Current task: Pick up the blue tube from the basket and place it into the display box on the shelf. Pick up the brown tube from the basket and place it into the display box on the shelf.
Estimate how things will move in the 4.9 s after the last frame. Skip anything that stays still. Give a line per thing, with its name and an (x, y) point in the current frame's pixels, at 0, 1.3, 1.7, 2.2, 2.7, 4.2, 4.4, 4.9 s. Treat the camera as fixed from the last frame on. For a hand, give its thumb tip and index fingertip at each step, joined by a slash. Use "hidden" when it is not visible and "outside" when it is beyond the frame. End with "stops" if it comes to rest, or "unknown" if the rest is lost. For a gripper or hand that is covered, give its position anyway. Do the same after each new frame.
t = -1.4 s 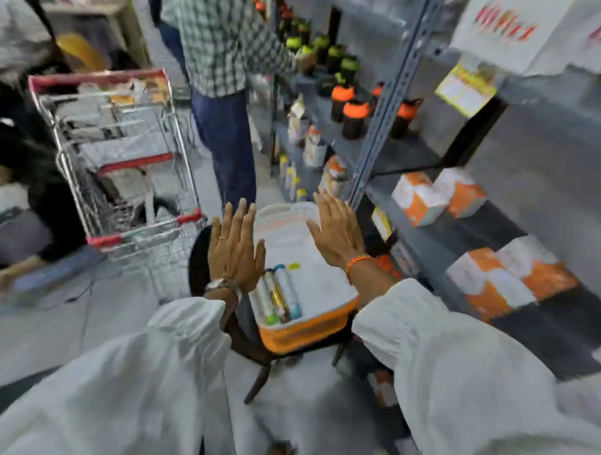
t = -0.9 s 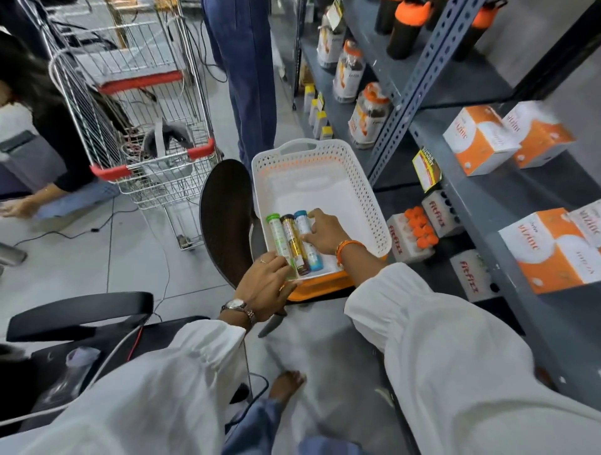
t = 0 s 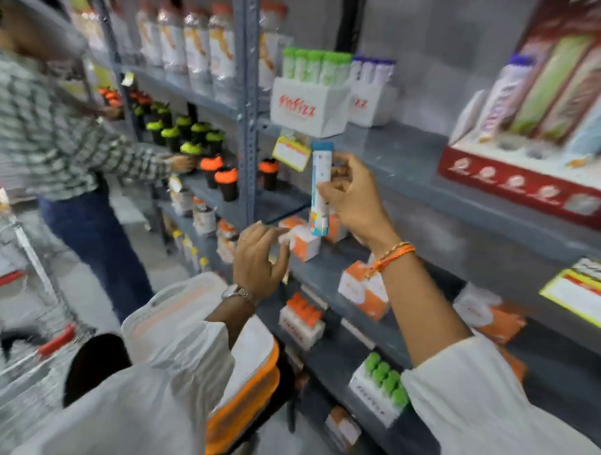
blue tube: (321, 190) outside outside outside outside hidden hidden hidden
brown tube: hidden hidden hidden hidden hidden (192, 386) (191, 376) (253, 242)
left hand: (283, 240)/(285, 233) (546, 252)/(549, 221) (547, 254)/(549, 221) (548, 256)/(547, 223) (553, 257)/(548, 225) outside/(199, 432) outside/(200, 431) (247, 347)/(246, 335)
right hand: (321, 186)/(325, 161) outside outside outside outside (174, 372)/(176, 363) (181, 359)/(180, 352) (252, 213)/(250, 204)

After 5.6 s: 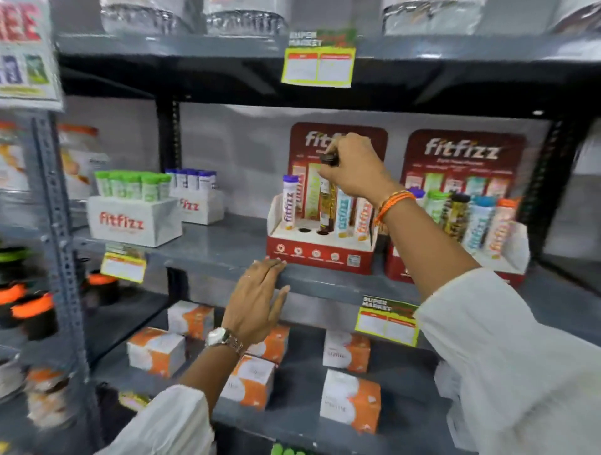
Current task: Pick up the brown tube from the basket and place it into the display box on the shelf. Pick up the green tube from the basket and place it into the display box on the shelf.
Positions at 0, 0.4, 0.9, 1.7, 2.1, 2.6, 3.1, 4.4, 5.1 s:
brown tube: (327, 195) (322, 203) (322, 200) (324, 206) (323, 207) stops
green tube: outside outside outside outside outside outside outside (149, 288) (296, 189)
left hand: (285, 286)/(280, 266) (284, 290)/(281, 268) (282, 289)/(280, 269) (283, 290)/(281, 267) (284, 291)/(282, 267) (182, 394)/(175, 357) outside (122, 434)/(131, 422) (245, 287)/(251, 265)
right hand: (322, 168)/(332, 168) (316, 181)/(319, 172) (315, 182)/(321, 172) (323, 190)/(313, 176) (324, 192)/(312, 172) (222, 220)/(198, 204) outside (151, 264)/(138, 245) (298, 178)/(300, 163)

